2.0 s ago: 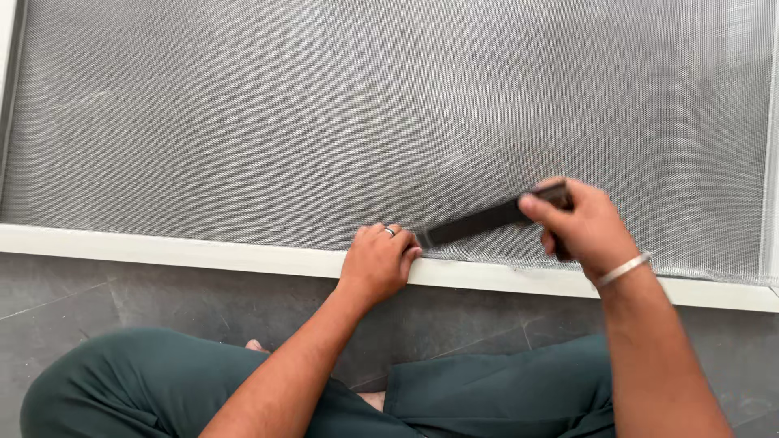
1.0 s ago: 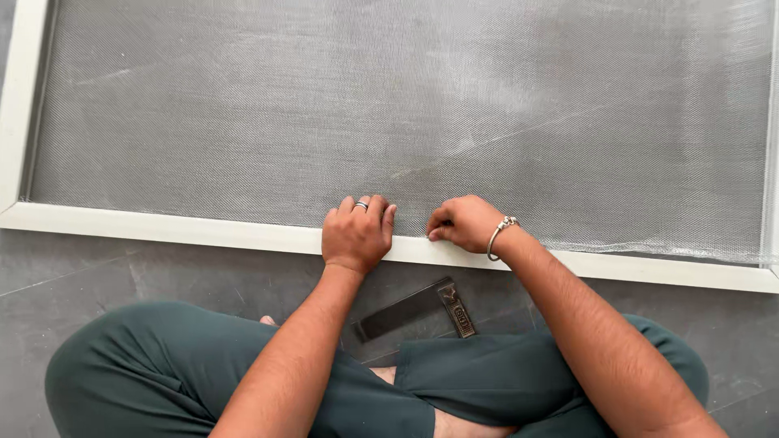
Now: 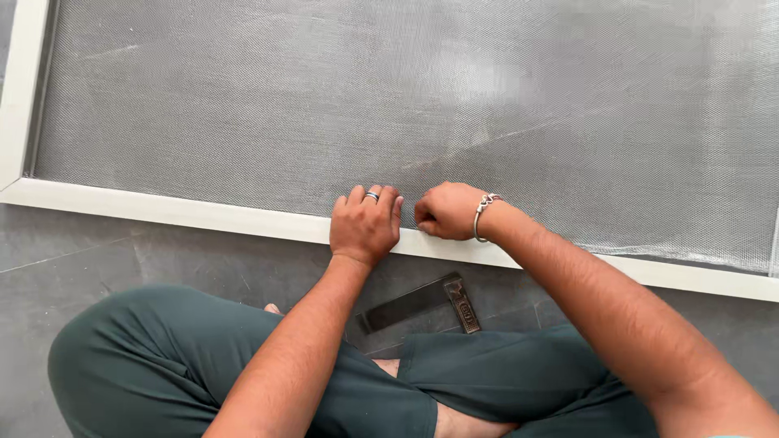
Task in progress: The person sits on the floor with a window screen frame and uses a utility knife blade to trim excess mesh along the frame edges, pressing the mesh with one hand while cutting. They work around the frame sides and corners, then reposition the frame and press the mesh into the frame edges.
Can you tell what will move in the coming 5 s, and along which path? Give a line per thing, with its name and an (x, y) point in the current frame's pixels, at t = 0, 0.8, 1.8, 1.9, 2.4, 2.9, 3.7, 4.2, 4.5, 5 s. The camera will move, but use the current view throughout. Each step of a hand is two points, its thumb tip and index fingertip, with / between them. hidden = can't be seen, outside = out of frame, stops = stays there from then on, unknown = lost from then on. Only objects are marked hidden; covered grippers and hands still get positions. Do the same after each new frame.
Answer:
dark metal L-shaped try square: (426, 299) (426, 299) (426, 299) (426, 299) (426, 299) (426, 299) (426, 299) (426, 299) (426, 299) (404, 299)
left hand: (400, 198)/(392, 197) (388, 190)/(379, 191) (379, 204)/(376, 180) (381, 203)/(374, 165) (388, 196)/(380, 170) (404, 143)/(401, 108) (410, 118)/(407, 75) (415, 142)/(422, 105) (416, 161)/(428, 127) (418, 160)/(430, 127)
right hand: (424, 227)/(427, 225) (403, 219)/(403, 218) (388, 227)/(393, 220) (389, 230)/(393, 222) (399, 235)/(401, 233) (396, 236)/(406, 230) (384, 232)/(402, 231) (387, 230)/(403, 232) (406, 219)/(416, 216) (427, 297)/(435, 269)

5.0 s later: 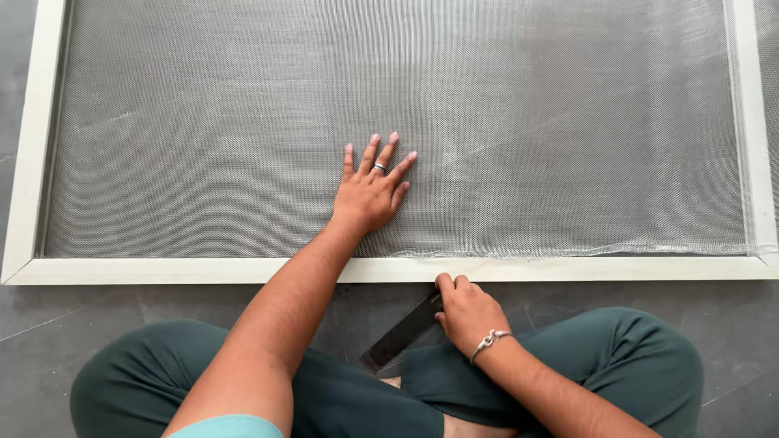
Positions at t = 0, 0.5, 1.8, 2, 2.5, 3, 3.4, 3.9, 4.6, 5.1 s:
dark metal L-shaped try square: (416, 324) (430, 333) (425, 179) (421, 182) (419, 198) (435, 189) (406, 187) (406, 213) (378, 198) (402, 216)
left hand: (410, 181)/(417, 149) (403, 243)/(408, 225) (417, 267)/(401, 243) (417, 269)/(399, 241) (420, 269)/(396, 238) (402, 258)/(390, 225) (391, 259)/(383, 242) (387, 260)/(376, 234) (351, 246)/(328, 211) (349, 245)/(330, 211)
right hand: (437, 319)/(442, 289) (447, 326)/(448, 310) (424, 172)/(427, 174) (420, 174)/(433, 175) (427, 197)/(441, 190) (434, 196)/(449, 190) (405, 191)/(417, 185) (404, 220)/(404, 202) (383, 210)/(396, 204) (407, 228)/(407, 208)

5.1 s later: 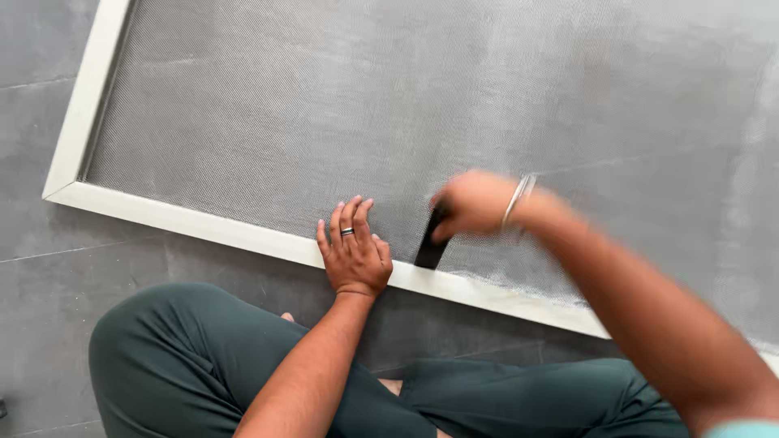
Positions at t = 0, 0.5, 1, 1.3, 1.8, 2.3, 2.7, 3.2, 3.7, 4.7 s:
dark metal L-shaped try square: (437, 231) (566, 241) (625, 207) (621, 205) (591, 207) (483, 223) (463, 243) (473, 235) (494, 259) (460, 228)
white window screen frame with mesh: (463, 103) (463, 103) (463, 103) (463, 103) (463, 103) (463, 103) (463, 103) (463, 103) (401, 152) (451, 38)
left hand: (374, 239)/(364, 203) (429, 212)/(416, 169) (426, 210)/(419, 171) (404, 275)/(397, 247) (398, 286)/(401, 251) (381, 298)/(375, 259) (373, 310)/(372, 273) (375, 312)/(372, 275) (334, 285)/(327, 247) (399, 258)/(388, 248)
right hand: (436, 239)/(439, 219) (587, 249)/(592, 248) (647, 222)/(644, 229) (642, 218)/(639, 225) (611, 217)/(611, 226) (499, 217)/(501, 219) (484, 238)/(483, 239) (493, 231)/(492, 232) (509, 254)/(511, 254) (475, 223)/(481, 224)

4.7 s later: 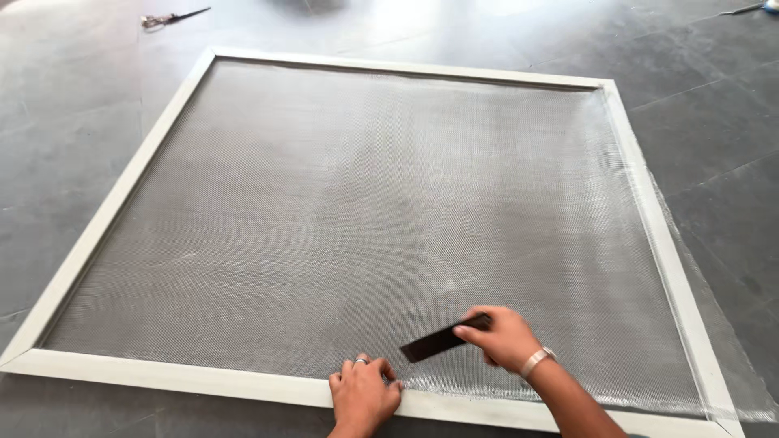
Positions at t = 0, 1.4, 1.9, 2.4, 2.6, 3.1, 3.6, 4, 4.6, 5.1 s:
dark metal L-shaped try square: (446, 339) (444, 332) (412, 331) (398, 333) (399, 335) (394, 349) (390, 352) (435, 340) (413, 331) (398, 360)
white window screen frame with mesh: (396, 201) (357, 258) stops
left hand: (400, 386)/(388, 379) (386, 374)/(376, 367) (396, 396)/(382, 392) (397, 396)/(382, 391) (395, 396)/(381, 390) (383, 393)/(378, 376) (378, 389)/(370, 370) (367, 384)/(367, 367) (395, 394)/(382, 388) (384, 387)/(379, 375)
right hand: (456, 330)/(462, 331) (455, 317)/(456, 316) (410, 319)/(415, 317) (395, 321)/(399, 319) (398, 324)/(400, 320) (399, 348)/(400, 343) (392, 348)/(391, 333) (444, 326)/(446, 324) (415, 324)/(419, 321) (397, 361)/(388, 343)

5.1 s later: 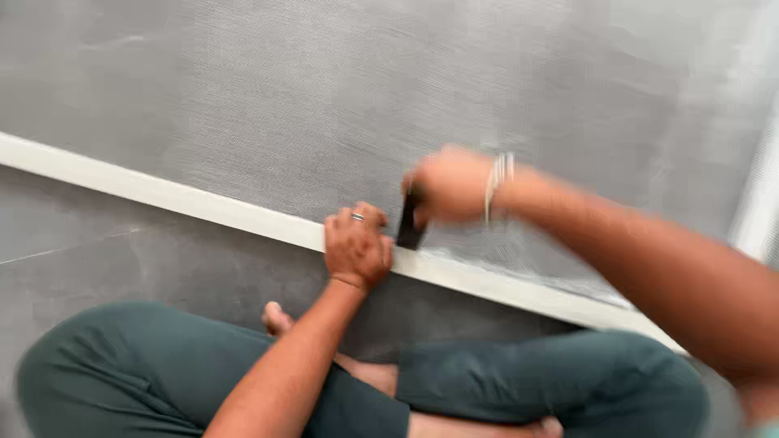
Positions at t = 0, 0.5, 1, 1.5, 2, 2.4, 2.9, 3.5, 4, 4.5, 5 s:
dark metal L-shaped try square: (411, 217) (432, 192) (452, 204) (522, 225) (524, 202) (517, 204) (510, 206) stops
left hand: (389, 235)/(385, 223) (376, 229)/(377, 218) (375, 261)/(371, 231) (357, 247)/(373, 225) (336, 253)/(343, 214) (330, 250)/(337, 215) (345, 255)/(353, 219) (344, 254)/(363, 223) (359, 269)/(372, 233) (361, 263)/(376, 231) (376, 276)/(391, 238)
right hand: (409, 218)/(402, 195) (430, 199)/(430, 185) (472, 192)/(475, 184) (539, 231)/(547, 236) (536, 206)/(548, 206) (531, 207)/(541, 207) (522, 208)/(533, 211) stops

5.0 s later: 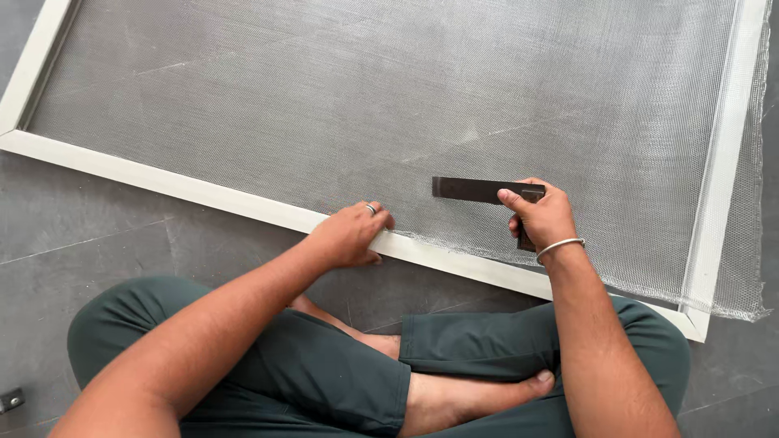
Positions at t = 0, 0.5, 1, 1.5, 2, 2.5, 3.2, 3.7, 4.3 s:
dark metal L-shaped try square: (489, 191) (486, 193) (487, 193) (486, 192) (483, 199) (464, 197) (441, 194) (439, 199) (425, 210)
left hand: (377, 264)/(389, 227) (380, 263)/(386, 230) (377, 254)/(387, 232) (394, 266)/(395, 231) (404, 260)/(400, 230) (427, 251)/(414, 240) (420, 254)/(404, 240) (420, 254)/(403, 244) (405, 241)/(400, 231)
right hand: (501, 192)/(510, 195) (498, 192)/(508, 193) (498, 193)/(509, 195) (495, 191)/(506, 194) (495, 195)/(506, 198) (472, 184)/(478, 181) (443, 182)/(448, 180) (442, 189)/(450, 185) (428, 205)/(430, 198)

